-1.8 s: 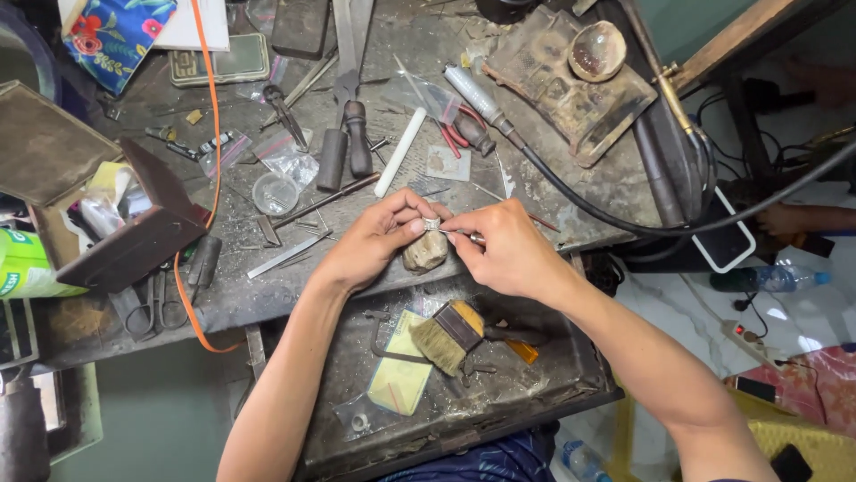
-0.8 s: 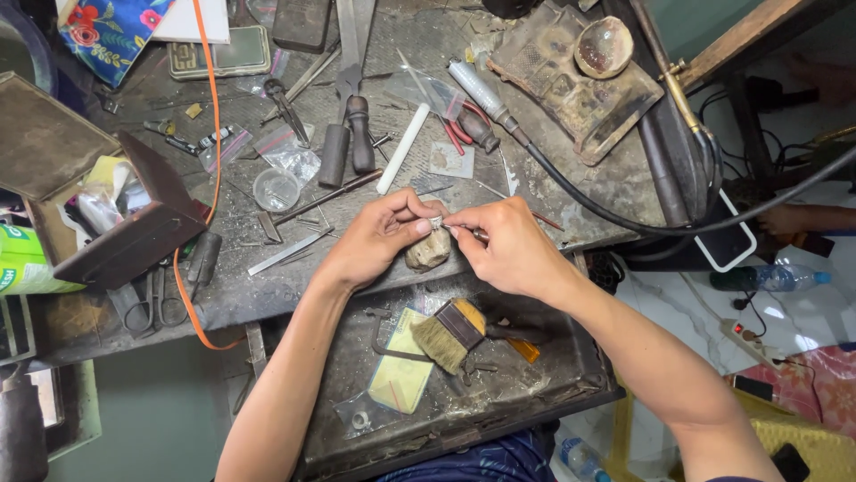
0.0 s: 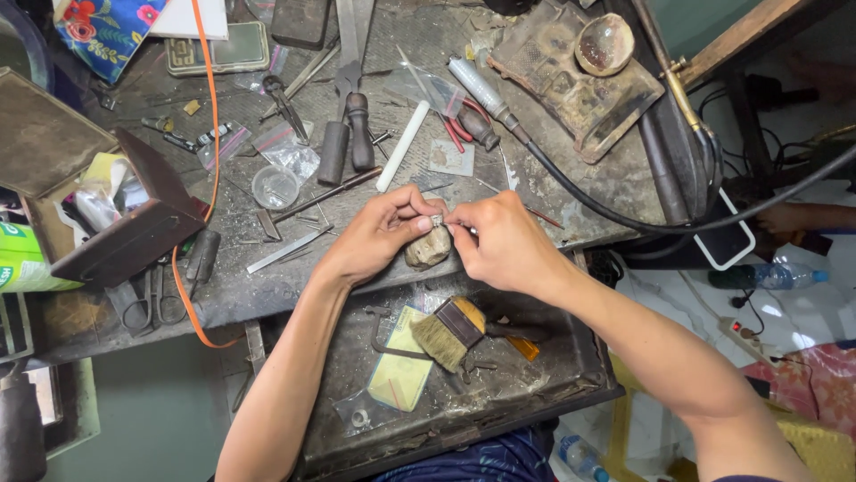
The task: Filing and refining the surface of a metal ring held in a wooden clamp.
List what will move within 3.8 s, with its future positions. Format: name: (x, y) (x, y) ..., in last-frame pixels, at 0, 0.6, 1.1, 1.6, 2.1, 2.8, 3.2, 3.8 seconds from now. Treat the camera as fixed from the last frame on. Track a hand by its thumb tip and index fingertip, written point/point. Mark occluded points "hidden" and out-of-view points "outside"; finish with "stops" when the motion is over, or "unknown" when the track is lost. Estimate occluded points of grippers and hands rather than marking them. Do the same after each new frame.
right hand: (456, 226)/(454, 238) (455, 222)/(465, 237) (455, 225)/(470, 243) stops

